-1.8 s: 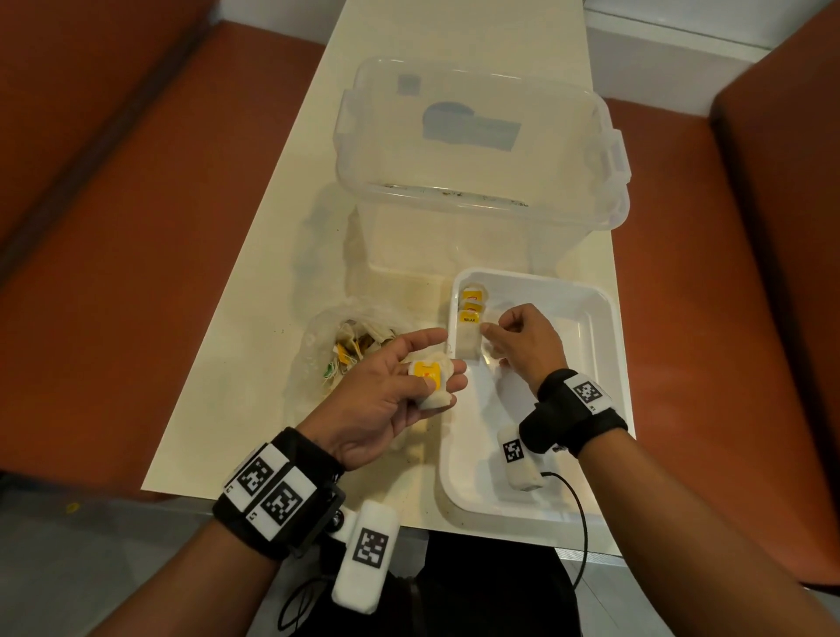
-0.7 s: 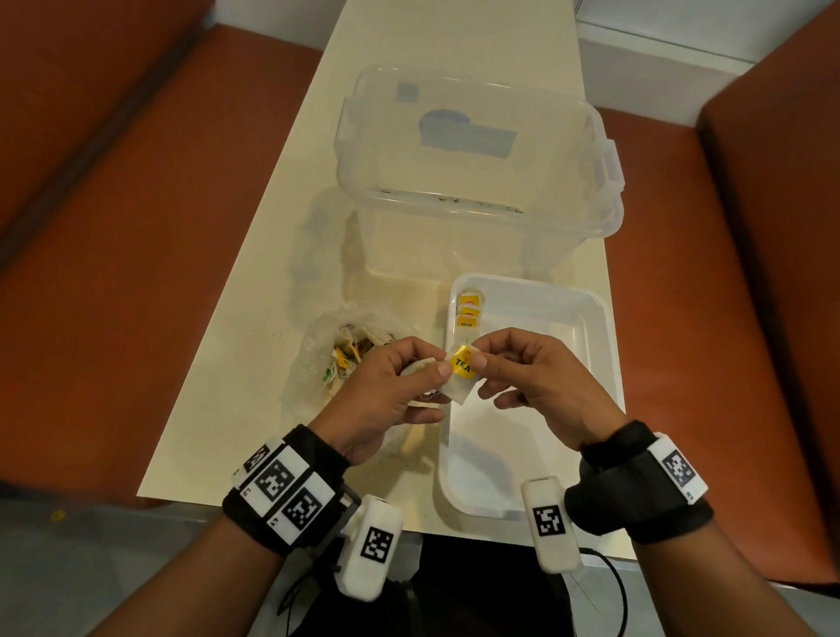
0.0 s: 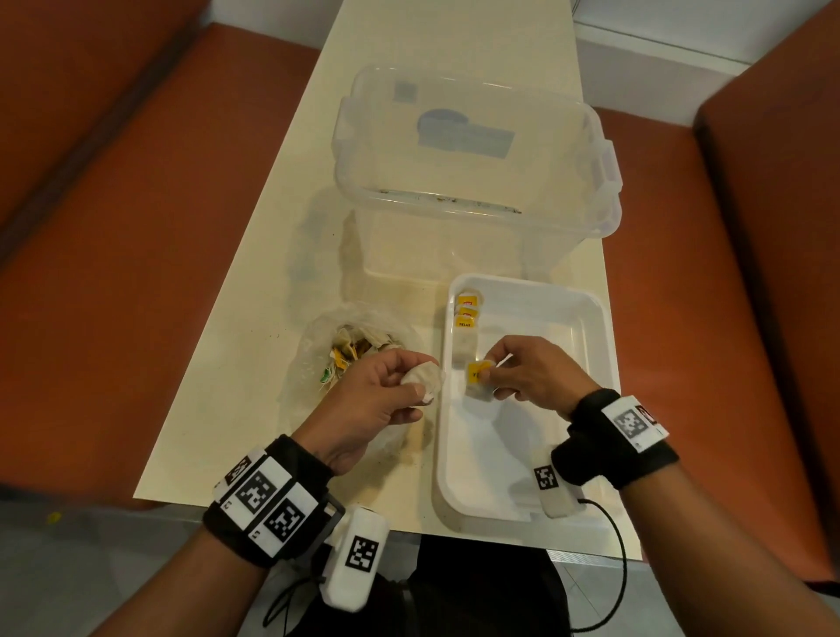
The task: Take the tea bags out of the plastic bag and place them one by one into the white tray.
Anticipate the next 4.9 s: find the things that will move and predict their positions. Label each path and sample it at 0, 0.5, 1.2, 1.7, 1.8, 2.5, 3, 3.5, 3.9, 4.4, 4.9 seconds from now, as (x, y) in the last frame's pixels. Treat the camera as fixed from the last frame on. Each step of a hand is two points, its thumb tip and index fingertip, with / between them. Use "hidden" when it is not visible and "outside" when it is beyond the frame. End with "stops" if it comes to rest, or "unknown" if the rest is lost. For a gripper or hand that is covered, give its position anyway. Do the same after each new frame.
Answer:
tea bag with yellow tag: (479, 378) (466, 357) (465, 355) (465, 350) stops
tea bag with yellow tag: (423, 381) (422, 387) (411, 382) (404, 381) (413, 377) (431, 360) (487, 331) (480, 363) (464, 367) stops
left hand: (426, 389)/(435, 368) (431, 400)/(430, 374) (435, 390)/(420, 379) (412, 384)/(425, 370) (413, 382)/(427, 368) (426, 358)/(427, 347) (432, 360)/(436, 373) (389, 389)/(388, 405) (377, 391)/(376, 404) (380, 389)/(379, 402) (358, 374)/(358, 380)
right hand: (478, 371)/(489, 371) (465, 358)/(479, 354) (463, 369)/(482, 356) (461, 362)/(482, 354) (459, 361)/(478, 354) (446, 373)/(434, 347) (497, 319)/(493, 322) (485, 365)/(477, 351) (471, 364)/(482, 354) (470, 366)/(486, 358) (462, 371)/(481, 355)

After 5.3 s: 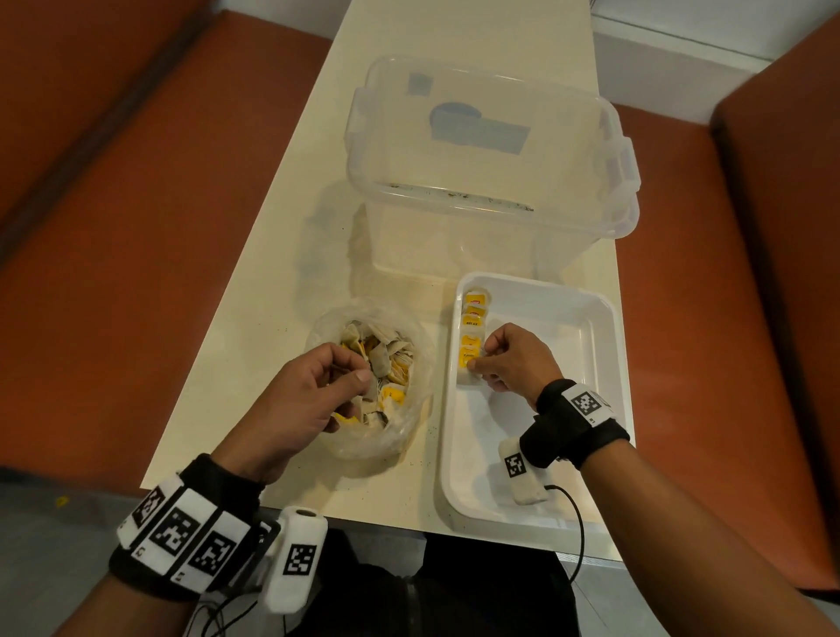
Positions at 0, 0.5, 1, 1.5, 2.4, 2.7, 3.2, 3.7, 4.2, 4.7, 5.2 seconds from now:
tea bag with yellow tag: hidden hidden hidden (337, 363) (414, 397) (457, 379) (508, 367) (474, 388) (468, 384) stops
tea bag with yellow tag: hidden hidden hidden (347, 348) (404, 370) (422, 367) (412, 375) (411, 412) (415, 408) (411, 407) (407, 384)
left hand: (364, 371)/(367, 371) (405, 409)/(410, 364) (384, 386)/(373, 377) (337, 350)/(356, 336) (413, 357)/(423, 373) (420, 347)/(429, 353) (421, 373)/(415, 353) (417, 404)/(425, 379) (416, 407)/(432, 396) (408, 381)/(429, 392) (402, 371)/(423, 354)
right hand: (470, 366)/(489, 354) (421, 412)/(411, 389) (417, 409)/(412, 394) (411, 412)/(408, 395) (433, 373)/(426, 375) (460, 386)/(459, 367) (505, 369)/(513, 372) (480, 395)/(485, 387) (471, 391)/(491, 371) (471, 390)/(491, 375) (463, 365)/(473, 378)

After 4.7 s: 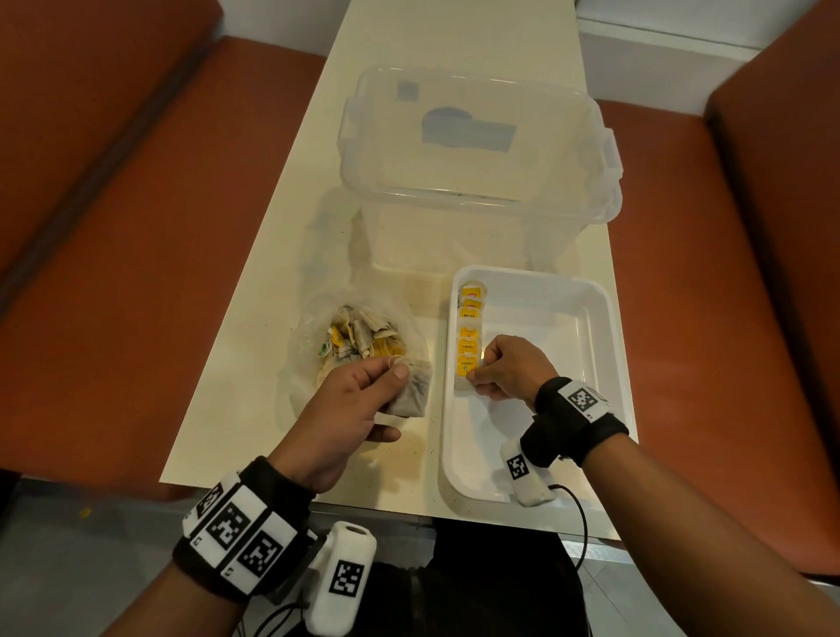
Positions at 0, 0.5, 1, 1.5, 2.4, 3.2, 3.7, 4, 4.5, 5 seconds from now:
tea bag with yellow tag: (408, 390) (404, 369) (470, 341) (473, 364) (467, 384) (468, 385) (466, 385) hidden hidden hidden
left hand: (405, 365)/(425, 375) (399, 358)/(418, 341) (467, 362)/(481, 314) (468, 368)/(467, 364) (373, 380)/(375, 383) (369, 383)/(375, 383) (370, 365)/(382, 352) (400, 361)/(401, 331) (387, 348)/(382, 338) (357, 340)/(345, 341)
right hand: (471, 379)/(489, 363) (458, 351)/(469, 364) (474, 332)/(471, 339) (483, 358)/(476, 348) (479, 383)/(483, 374) (478, 389)/(491, 382) (465, 374)/(478, 372) (408, 384)/(394, 374) (406, 390)/(414, 367) (401, 387)/(415, 367)

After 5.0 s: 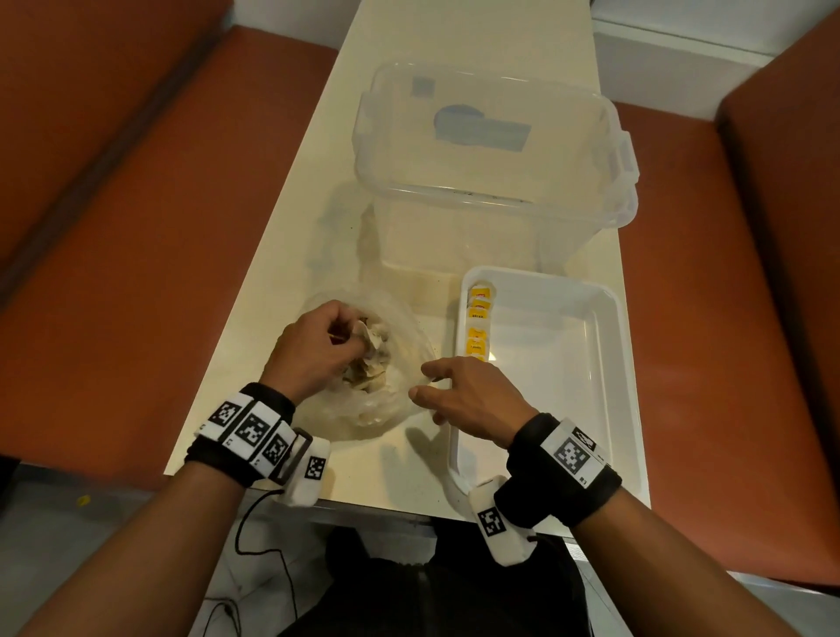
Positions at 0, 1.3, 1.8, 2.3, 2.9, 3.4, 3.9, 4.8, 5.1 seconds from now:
tea bag with yellow tag: hidden (374, 347) (377, 341) (419, 358) (498, 371) (478, 418) (475, 406) (475, 404) (485, 406)
plain pale tea bag: hidden (349, 311) (365, 294) (374, 290) (368, 320) (387, 342) (387, 343) (401, 348) (428, 354)
plain pale tea bag: hidden (336, 355) (338, 345) (355, 337) (363, 363) (376, 393) (378, 393) (384, 394) (402, 405)
tea bag with yellow tag: hidden hidden hidden (348, 314) (338, 344) (358, 370) (357, 372) (367, 373) hidden
left hand: (366, 337)/(354, 339) (348, 323)/(357, 323) (358, 303)/(376, 307) (365, 294)/(387, 307) (361, 323)/(382, 334) (379, 350)/(399, 359) (382, 352)/(398, 359) (394, 349)/(409, 356) (430, 365)/(434, 372)
right hand: (410, 386)/(423, 366) (410, 385)/(424, 366) (386, 383)/(403, 331) (414, 352)/(413, 357) (494, 368)/(493, 363) (481, 413)/(485, 407) (480, 404)/(487, 392) (481, 403)/(500, 390) (476, 349)/(478, 363)

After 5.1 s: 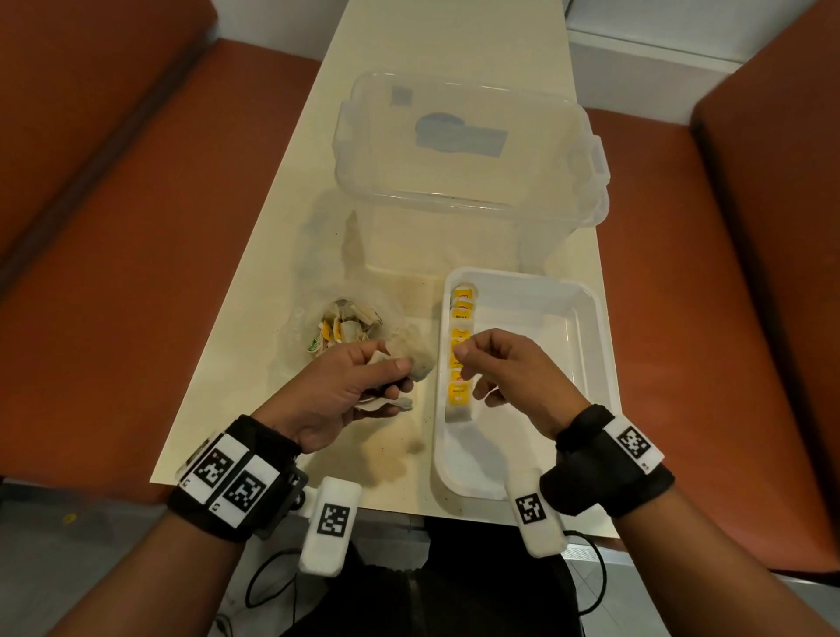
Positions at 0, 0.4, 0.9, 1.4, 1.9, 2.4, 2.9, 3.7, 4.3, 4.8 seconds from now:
plain pale tea bag: (409, 352) (450, 356) (478, 368) (476, 353) (463, 426) (462, 423) stops
plain pale tea bag: (386, 403) (403, 409) (434, 422) (427, 420) (412, 405) (422, 390) (414, 387) (429, 392) (474, 378) (459, 447)
tea bag with yellow tag: hidden hidden hidden hidden (377, 378) (384, 373) (379, 368) (385, 371) (386, 377) (395, 386)
left hand: (412, 363)/(416, 370) (428, 358)/(439, 368) (461, 363)/(467, 383) (440, 367)/(450, 373) (393, 410)/(402, 377) (413, 393)/(419, 368) (412, 377)/(416, 363) (427, 384)/(418, 378) (406, 372)/(420, 371) (400, 392)/(420, 369)
right hand: (457, 346)/(460, 361) (458, 351)/(456, 349) (491, 354)/(466, 342) (476, 358)/(485, 358) (466, 423)/(473, 418) (461, 412)/(477, 411) (471, 415)/(480, 413) (456, 365)/(453, 378) (493, 367)/(490, 366) (467, 431)/(466, 431)

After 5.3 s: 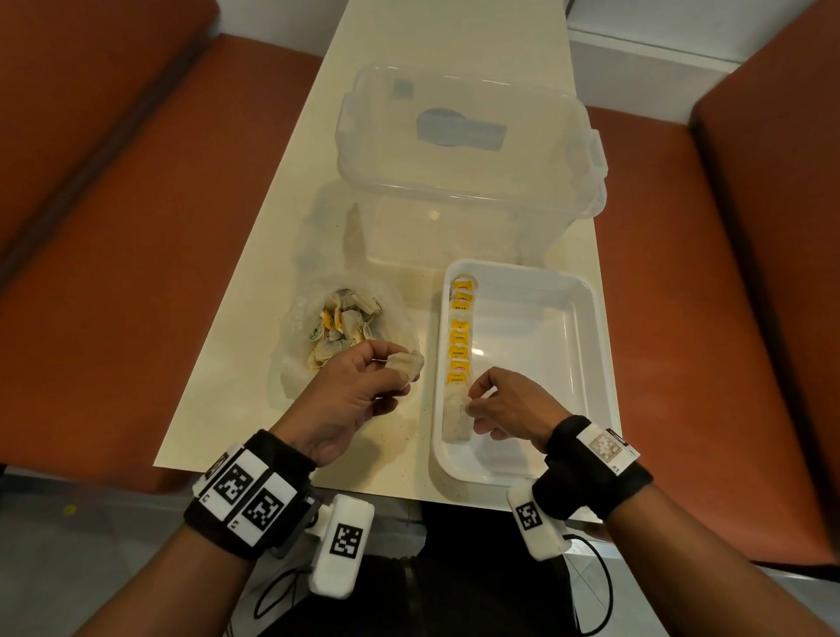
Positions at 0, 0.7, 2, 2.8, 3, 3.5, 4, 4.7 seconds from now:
tea bag with yellow tag: (404, 365) (402, 371) (463, 368) (456, 441) (455, 439) (457, 440) (456, 435) (454, 432)
left hand: (406, 376)/(409, 356) (411, 370)/(398, 363) (456, 378)/(446, 363) (413, 364)/(409, 374) (414, 364)/(410, 373) (414, 364)/(410, 373) (414, 364)/(410, 376) (352, 350)/(367, 323)
right hand: (469, 406)/(473, 399) (465, 413)/(475, 407) (463, 371)/(461, 376) (458, 442)/(464, 436) (458, 441)/(466, 434) (469, 443)/(474, 429) (472, 444)/(482, 425) (471, 391)/(464, 378)

